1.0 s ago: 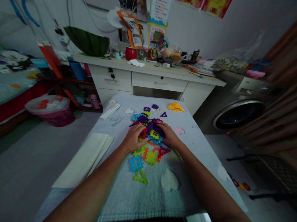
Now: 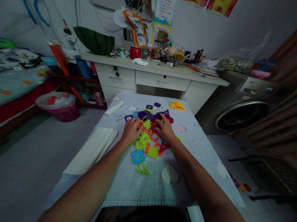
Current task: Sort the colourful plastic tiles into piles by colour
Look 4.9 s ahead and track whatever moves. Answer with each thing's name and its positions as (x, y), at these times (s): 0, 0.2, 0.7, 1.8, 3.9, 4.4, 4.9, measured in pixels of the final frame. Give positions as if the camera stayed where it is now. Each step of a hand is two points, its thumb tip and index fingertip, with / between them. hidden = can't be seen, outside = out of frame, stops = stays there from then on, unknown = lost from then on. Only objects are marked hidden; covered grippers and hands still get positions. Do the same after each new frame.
heap of colourful plastic tiles: (149, 132) (151, 133) (150, 132) (151, 123) (153, 128) stops
bunch of yellow plastic tiles: (177, 106) (177, 106) (177, 106) (177, 106) (174, 103) (172, 113) (167, 118)
left hand: (142, 127)/(143, 124) (145, 135)/(146, 126) (140, 176)/(145, 141) (148, 125)/(143, 114) (144, 116)/(140, 111) stops
right hand: (156, 128)/(155, 120) (160, 128)/(161, 118) (160, 159)/(164, 137) (162, 117)/(163, 114) (171, 105)/(177, 102) (169, 113)/(169, 107) (172, 108)/(175, 106)

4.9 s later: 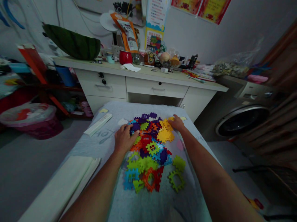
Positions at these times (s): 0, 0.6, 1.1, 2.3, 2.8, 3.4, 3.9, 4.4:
heap of colourful plastic tiles: (150, 149) (149, 150) (146, 153) (143, 153) (145, 153) (146, 160) stops
bunch of yellow plastic tiles: (165, 131) (156, 132) hidden hidden hidden hidden hidden hidden
right hand: (170, 119)/(173, 115) (156, 127)/(155, 122) (150, 130)/(149, 127) (145, 118)/(145, 118) (141, 117)/(144, 115) (147, 132)/(145, 126) (165, 148)/(164, 137) (156, 157)/(161, 138)

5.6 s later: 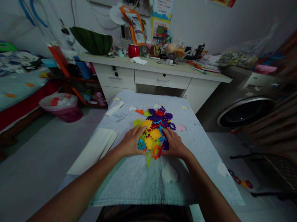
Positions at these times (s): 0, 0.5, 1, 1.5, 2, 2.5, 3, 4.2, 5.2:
small yellow plastic piece: hidden hidden (173, 120) (188, 117) (183, 116) (170, 115) hidden hidden hidden
left hand: (144, 154)/(145, 128) (151, 145)/(152, 123) (152, 124)/(152, 113) (153, 124)/(152, 115) (148, 113)/(151, 109) (139, 120)/(135, 109) (143, 146)/(138, 124) (146, 145)/(139, 125) (146, 138)/(136, 118)
right hand: (161, 154)/(162, 129) (158, 140)/(160, 126) (170, 123)/(174, 118) (168, 127)/(171, 121) (179, 117)/(181, 113) (171, 116)/(170, 116) (151, 116)/(152, 110) (156, 113)/(158, 107) (148, 106)/(146, 109)

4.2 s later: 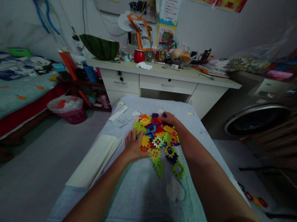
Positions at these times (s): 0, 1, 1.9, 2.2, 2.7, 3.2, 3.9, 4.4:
heap of colourful plastic tiles: (157, 136) (155, 137) (157, 141) (158, 142) (157, 142) (157, 143) (158, 146) (156, 146)
left hand: (149, 155)/(143, 132) (150, 147)/(140, 125) (152, 151)/(148, 130) (151, 159)/(150, 135) (152, 165)/(148, 139) (145, 131)/(139, 124) (155, 133)/(149, 120) (154, 119)/(153, 113)
right hand: (160, 120)/(162, 113) (152, 113)/(150, 115) (161, 130)/(154, 127) (172, 141)/(165, 133) (164, 145)/(160, 138) (174, 140)/(181, 133) (159, 143)/(166, 126) (172, 125)/(175, 119)

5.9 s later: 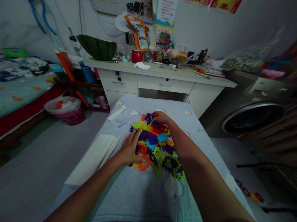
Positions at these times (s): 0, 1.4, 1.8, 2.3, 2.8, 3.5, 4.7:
heap of colourful plastic tiles: (155, 143) (154, 141) (153, 139) (155, 138) (153, 133) (150, 133) (153, 135)
left hand: (144, 161)/(141, 131) (148, 165)/(146, 139) (152, 146)/(149, 129) (150, 179)/(150, 143) (151, 154)/(152, 137) (145, 160)/(139, 135) (144, 123)/(144, 120)
right hand: (154, 120)/(152, 115) (171, 166)/(163, 147) (164, 138)/(159, 127) (171, 167)/(170, 143) (165, 153)/(160, 146) (151, 119)/(153, 111) (166, 125)/(164, 118)

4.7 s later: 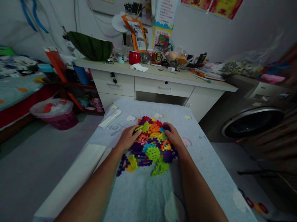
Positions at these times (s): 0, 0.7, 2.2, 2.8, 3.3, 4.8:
purple square plastic tile: hidden hidden (163, 131) (162, 120) (159, 115) (159, 115)
left hand: (141, 130)/(141, 127) (136, 126)/(136, 125) (140, 130)/(138, 126) stops
right hand: (165, 132)/(163, 124) (166, 127)/(164, 129) (164, 138)/(164, 133) (163, 120)/(163, 117) (164, 119)/(164, 115) (177, 139)/(175, 137)

